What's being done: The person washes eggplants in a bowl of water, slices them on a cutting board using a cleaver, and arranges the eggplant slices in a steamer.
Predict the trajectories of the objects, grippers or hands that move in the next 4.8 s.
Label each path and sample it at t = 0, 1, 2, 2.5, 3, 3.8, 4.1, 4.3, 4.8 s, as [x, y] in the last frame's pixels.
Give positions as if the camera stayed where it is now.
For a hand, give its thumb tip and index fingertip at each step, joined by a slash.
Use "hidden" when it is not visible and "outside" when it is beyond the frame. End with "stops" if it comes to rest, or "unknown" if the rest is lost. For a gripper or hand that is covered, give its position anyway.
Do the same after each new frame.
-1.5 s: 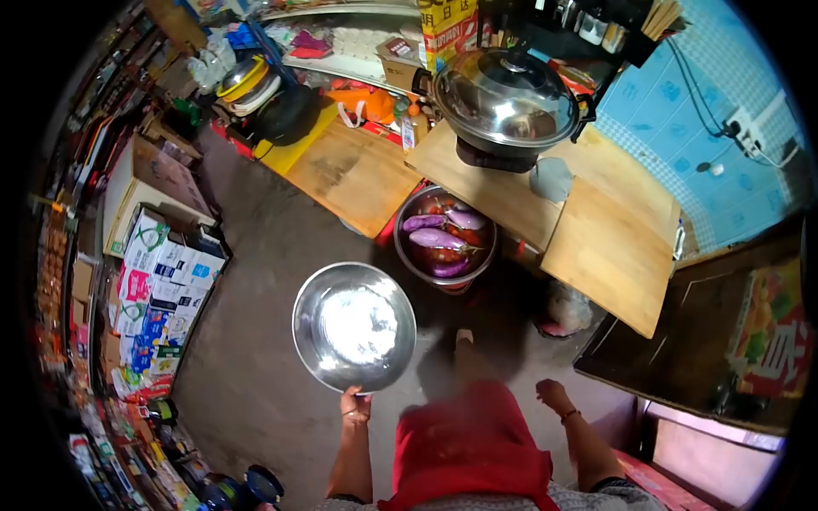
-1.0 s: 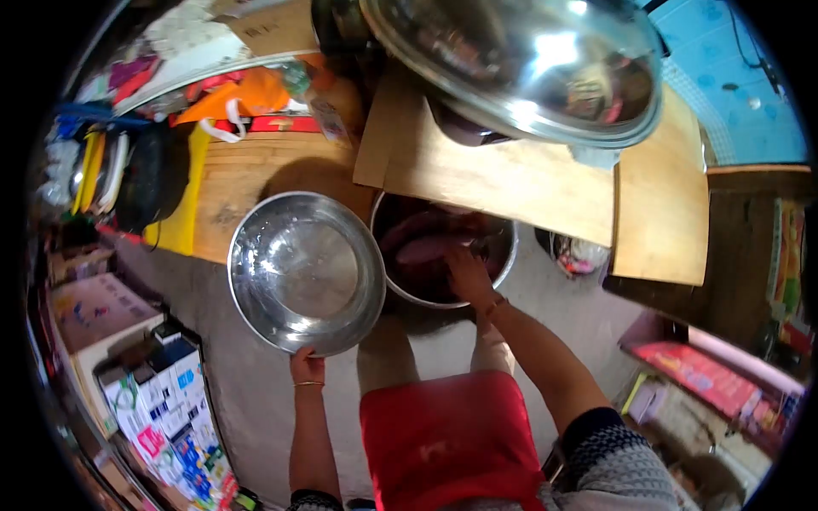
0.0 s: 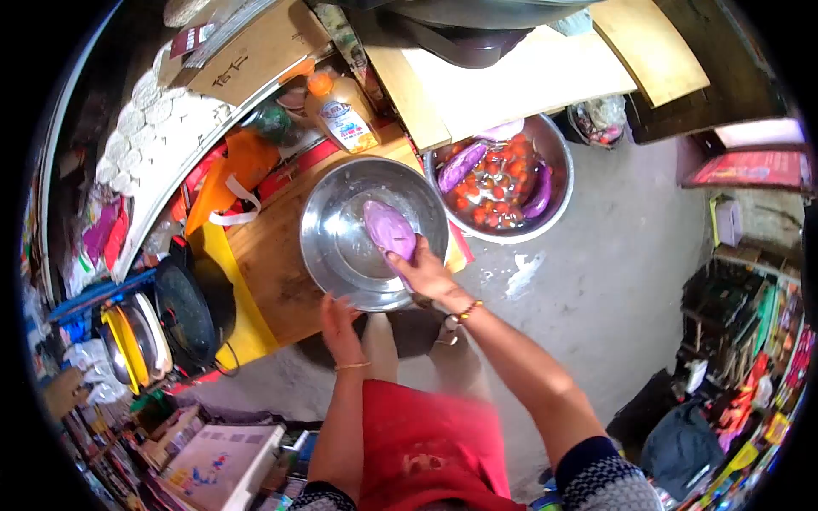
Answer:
large light purple eggplant: [390, 233] [368, 225] [351, 232] [362, 222] [361, 226] [344, 253] [341, 256] [351, 247] [355, 252]
left hand: [341, 302]/[330, 292] [364, 241]/[367, 243] [331, 240]/[344, 249] [354, 259]/[352, 246] [358, 264]/[350, 236] [326, 271]/[316, 241] [345, 240]/[339, 224] [369, 241]/[362, 218] [372, 258]/[364, 230]
right hand: [392, 256]/[411, 236] [399, 237]/[399, 229] [397, 211]/[401, 204] [338, 239]/[337, 231] [371, 243]/[365, 236] [396, 248]/[380, 251] [396, 231]/[405, 226] [355, 226]/[367, 214] [361, 214]/[377, 220]

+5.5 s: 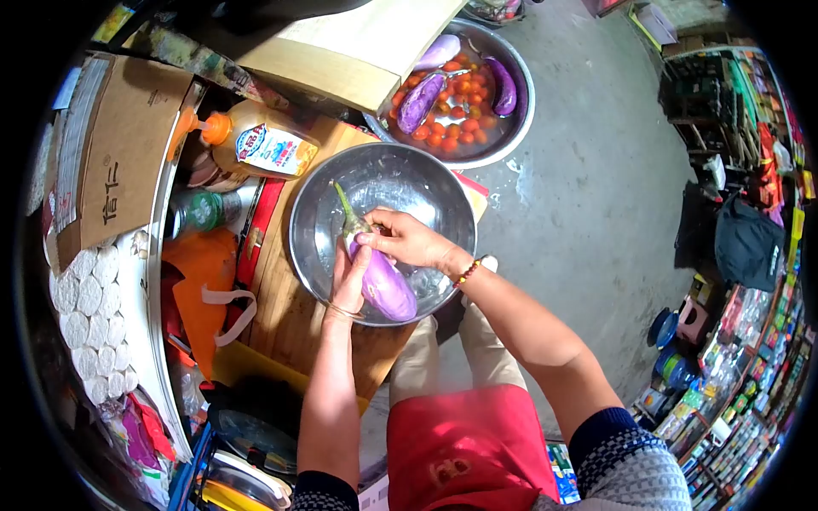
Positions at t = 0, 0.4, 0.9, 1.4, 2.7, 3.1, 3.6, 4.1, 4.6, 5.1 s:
large light purple eggplant: [382, 277] [385, 279] [391, 270] [393, 283] [387, 303] [385, 303] [394, 287] [386, 249] [389, 243] [398, 256]
left hand: [367, 246]/[362, 227] [370, 249]/[374, 226] [361, 236]/[365, 219] [353, 231]/[349, 221] [341, 233]/[382, 246] [336, 234]/[388, 257] [326, 219]/[369, 219] [320, 195]/[343, 199] [326, 192]/[327, 202] [350, 211]/[340, 215]
right hand: [364, 238]/[370, 236] [377, 238]/[384, 237] [390, 219]/[383, 217] [400, 241]/[394, 227] [385, 237]/[385, 229] [386, 232]/[378, 227] [433, 143]/[429, 141] outside outside [442, 88]/[424, 73]

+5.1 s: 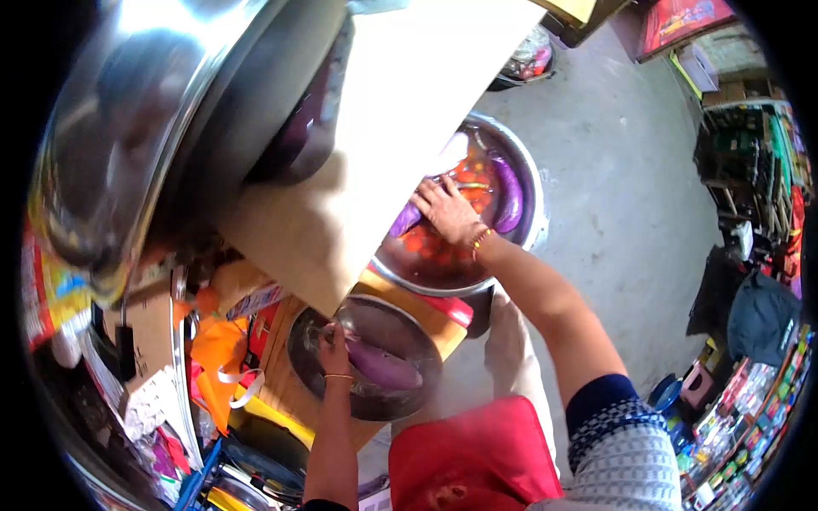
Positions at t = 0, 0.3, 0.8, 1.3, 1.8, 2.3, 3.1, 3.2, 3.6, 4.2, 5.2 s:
large light purple eggplant: [381, 365] [375, 382] stops
mottled purple eggplant: [415, 211] [423, 215] [350, 331] [358, 351] [342, 365] [334, 407] [325, 399] [324, 393] [329, 400] [318, 422] [328, 370]
pale lavender eggplant: [449, 153] [449, 153] [449, 153] [449, 153] [449, 153] [449, 153] [449, 153] [449, 153] [449, 153] [449, 153] [435, 181]
left hand: [339, 329]/[332, 325] [330, 345]/[310, 336] [362, 364]/[354, 347] [358, 351]/[353, 327] [344, 360]/[338, 350] [330, 370]/[355, 381] [327, 375]/[335, 367] [328, 375]/[338, 355] [331, 377]/[350, 370] [345, 397]/[326, 373] [382, 361]/[375, 354]
right hand: [432, 211]/[414, 192] [425, 242]/[435, 211] [372, 350]/[372, 322] [366, 358]/[367, 334] [374, 343]/[391, 321] [341, 340]/[340, 348] [332, 384]/[329, 360] [329, 368]/[339, 339] [370, 340]/[371, 335] [338, 371]/[333, 358] [446, 203]/[428, 187]

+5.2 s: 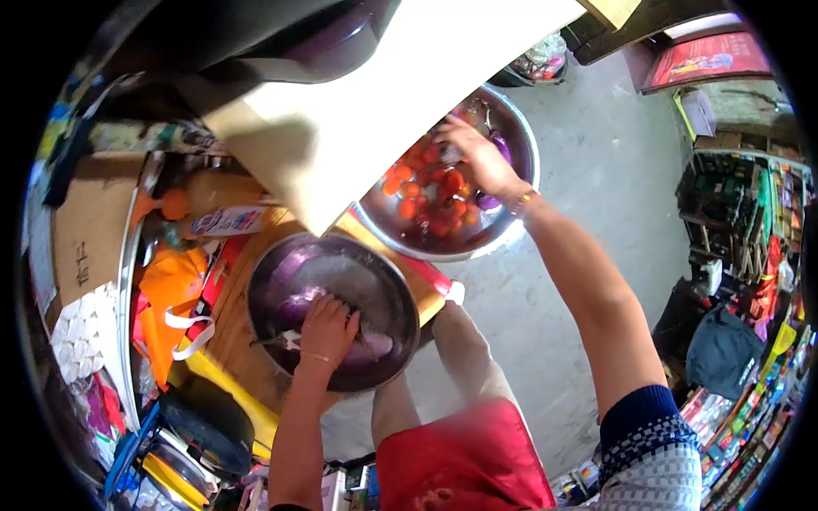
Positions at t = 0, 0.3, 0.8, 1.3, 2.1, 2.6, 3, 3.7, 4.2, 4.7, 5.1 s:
mottled purple eggplant: [302, 307] [252, 356] stops
pale lavender eggplant: [446, 137] [382, 296] [309, 302] [294, 314] [300, 287] [313, 301] [321, 302] [314, 291] [313, 282] [311, 288] [300, 307]
curved dark purple eggplant: [501, 166] [501, 166] [501, 166] [501, 166] [501, 166] [501, 166] [501, 166] [501, 166] [501, 166] [498, 154] [401, 296]
left hand: [355, 319]/[346, 311] [338, 320]/[326, 291] [305, 293]/[290, 279] [292, 288]/[293, 282] [295, 289]/[319, 277] [288, 292]/[334, 291] [297, 287]/[338, 292] [311, 295]/[329, 280] [331, 303]/[307, 281] [346, 300]/[336, 287] [328, 320]/[321, 300]
right hand: [456, 157]/[442, 136] [405, 312]/[421, 267] [341, 310]/[361, 295] [299, 306]/[306, 290] [302, 294]/[303, 267] [308, 292]/[317, 254] [327, 274]/[329, 255] [308, 279]/[310, 261] [402, 229]/[409, 206] [487, 176]/[509, 157] [385, 293]/[397, 266]

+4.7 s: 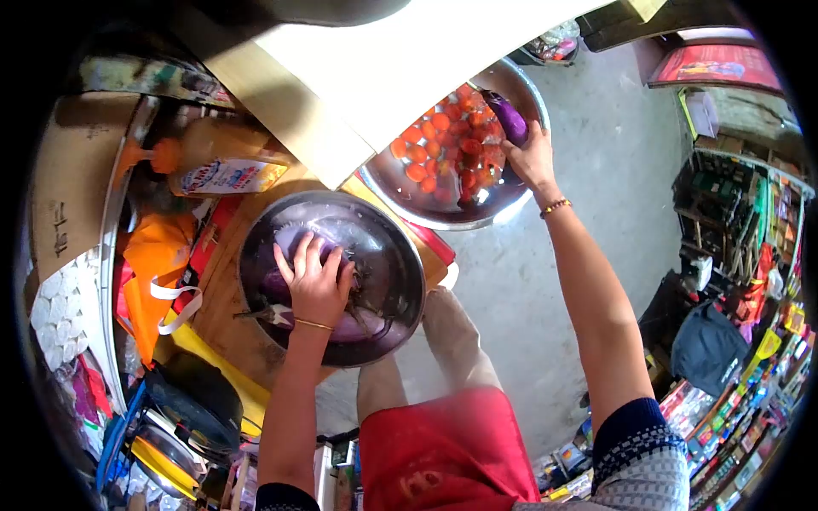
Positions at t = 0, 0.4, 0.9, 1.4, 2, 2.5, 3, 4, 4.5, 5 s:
pale lavender eggplant: [311, 253] [297, 273] [296, 284] [296, 284] [296, 284] [296, 284] [308, 282] [303, 289] [306, 287] [302, 312]
curved dark purple eggplant: [513, 125] [412, 263] [323, 250] [335, 247] [323, 245] [319, 242] [361, 252] [341, 250] [315, 236] [301, 268]
left hand: [348, 266]/[338, 251] [327, 288]/[320, 266] [316, 278]/[315, 242] [311, 242]/[313, 235] [315, 262]/[315, 242] [287, 262]/[284, 238] [300, 261]/[299, 230] [303, 260]/[307, 228] [298, 253]/[291, 232] [287, 255]/[302, 265]
right hand: [500, 146]/[523, 129] [399, 258]/[409, 230] [330, 264]/[329, 241] [331, 265]/[349, 252] [328, 257]/[341, 242] [337, 253]/[329, 227] [312, 294]/[313, 266] [331, 309]/[317, 279] [327, 288]/[329, 259] [288, 274]/[297, 268]

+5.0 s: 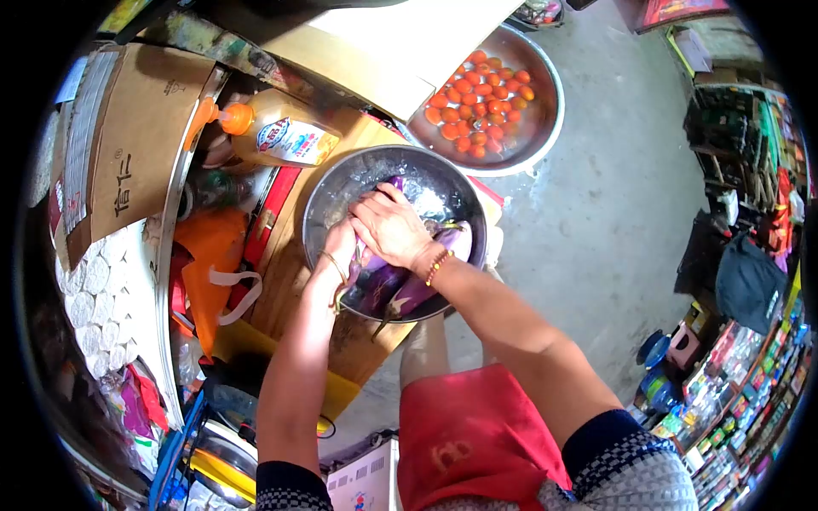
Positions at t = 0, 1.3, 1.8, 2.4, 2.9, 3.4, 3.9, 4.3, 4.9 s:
large light purple eggplant: [428, 272] [428, 272] [428, 272] [428, 272] [446, 256] [412, 264] [502, 263] hidden hidden
mottled purple eggplant: [383, 286] [383, 286] [383, 286] [399, 263] [441, 266] [430, 267] [664, 279] hidden hidden
pale lavender eggplant: [376, 257] [376, 257] [397, 194] [358, 257] [376, 245] [377, 268] [440, 305] hidden hidden
curved dark purple eggplant: [369, 217] [362, 237] [343, 259] [332, 276] [347, 255] [347, 289] [422, 356] outside hidden
left hand: [352, 212]/[367, 221] [372, 249]/[368, 242] [366, 264]/[355, 252] [363, 290]/[374, 273] [378, 269]/[378, 257] [384, 295]/[398, 285] [471, 339]/[457, 310] [702, 34]/[676, 22] unknown
right hand: [359, 221]/[366, 217] [355, 206]/[352, 200] [398, 224]/[412, 212] [404, 261]/[394, 236] [433, 264]/[428, 265] [422, 269]/[413, 271] [530, 303]/[504, 289] [712, 35]/[690, 17] unknown

